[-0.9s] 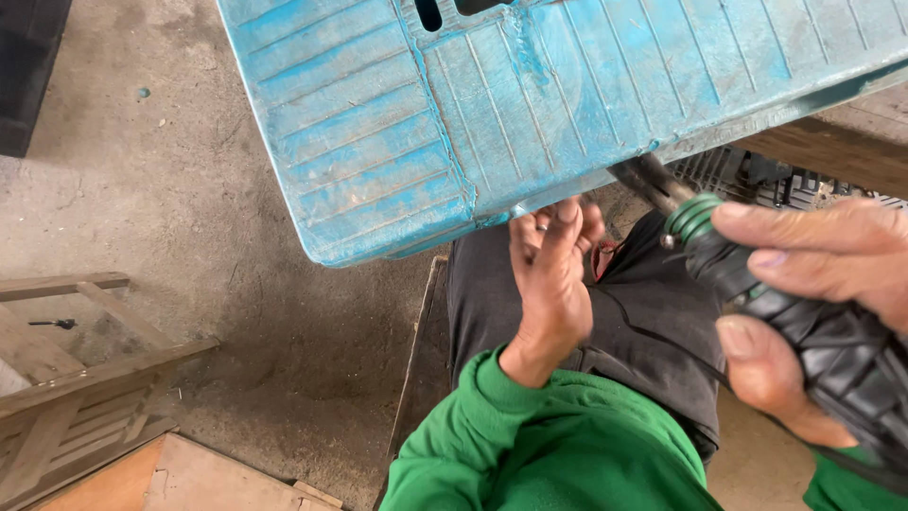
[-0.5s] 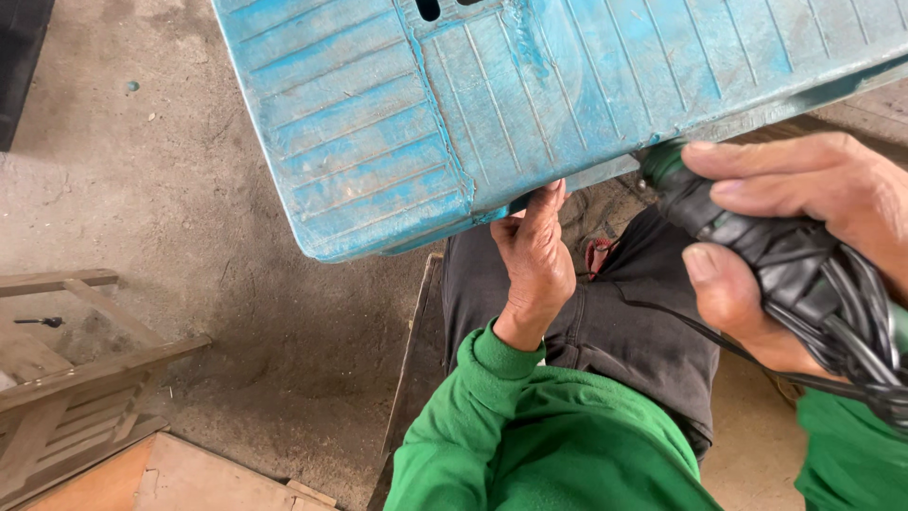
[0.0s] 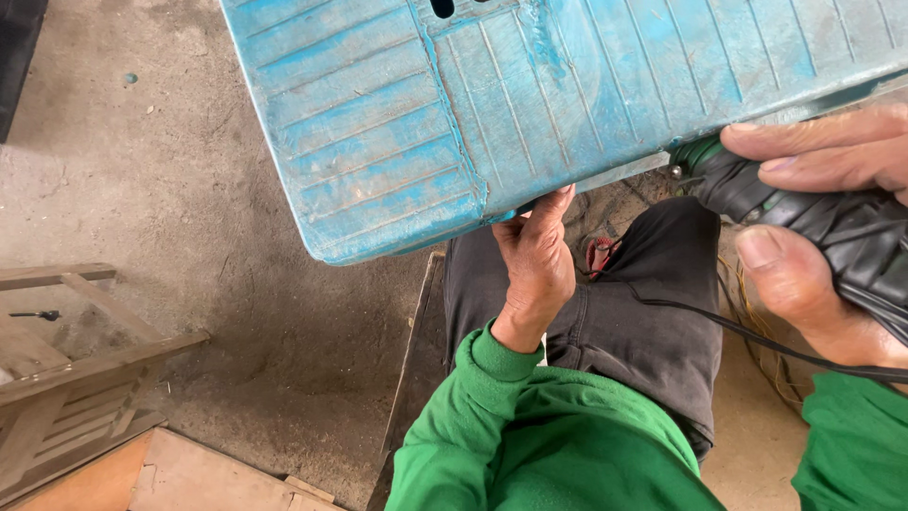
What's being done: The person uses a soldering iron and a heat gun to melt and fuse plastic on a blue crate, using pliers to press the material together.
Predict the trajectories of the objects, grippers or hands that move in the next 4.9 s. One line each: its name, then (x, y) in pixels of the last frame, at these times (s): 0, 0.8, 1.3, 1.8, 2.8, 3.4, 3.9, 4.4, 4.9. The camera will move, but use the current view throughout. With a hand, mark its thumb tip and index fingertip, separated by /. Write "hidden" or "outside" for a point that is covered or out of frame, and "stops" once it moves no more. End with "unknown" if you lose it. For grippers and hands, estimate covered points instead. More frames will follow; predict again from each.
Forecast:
blue plastic crate: (519, 99) (514, 103) (524, 108) (527, 112) (525, 113) (522, 122) (519, 114) (526, 114) (536, 114)
black-taped soldering iron with green collar: (809, 220) (780, 158) (734, 174) (721, 178) (685, 199) (634, 253) (750, 267) (777, 282) (779, 258)
left hand: (559, 189)/(553, 181) (567, 194)/(569, 188) (567, 198)/(556, 180) stops
right hand: (736, 234)/(792, 170) (704, 166)/(725, 126) (653, 167)/(684, 136) (651, 180)/(690, 143) (625, 188)/(669, 140) (586, 229)/(624, 203) (686, 260)/(738, 225) (739, 304)/(780, 267) (722, 267)/(765, 219)

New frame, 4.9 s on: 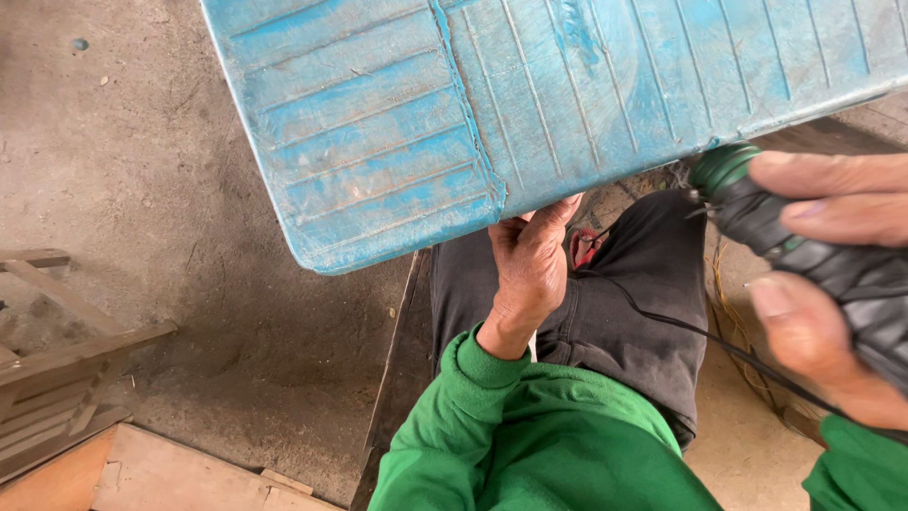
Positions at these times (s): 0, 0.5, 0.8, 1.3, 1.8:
blue plastic crate: (543, 99) (555, 101) (560, 111) (547, 116) (542, 116)
black-taped soldering iron with green collar: (823, 263) (781, 281) (801, 286) (794, 314) (790, 329)
left hand: (569, 196)/(563, 175) (567, 202)/(558, 181) (572, 216)/(573, 196) (566, 210)/(564, 192) (572, 217)/(572, 196)
right hand: (756, 272)/(808, 220) (714, 280)/(775, 241) (771, 323)/(825, 289) (773, 355)/(825, 324) (766, 367)/(823, 338)

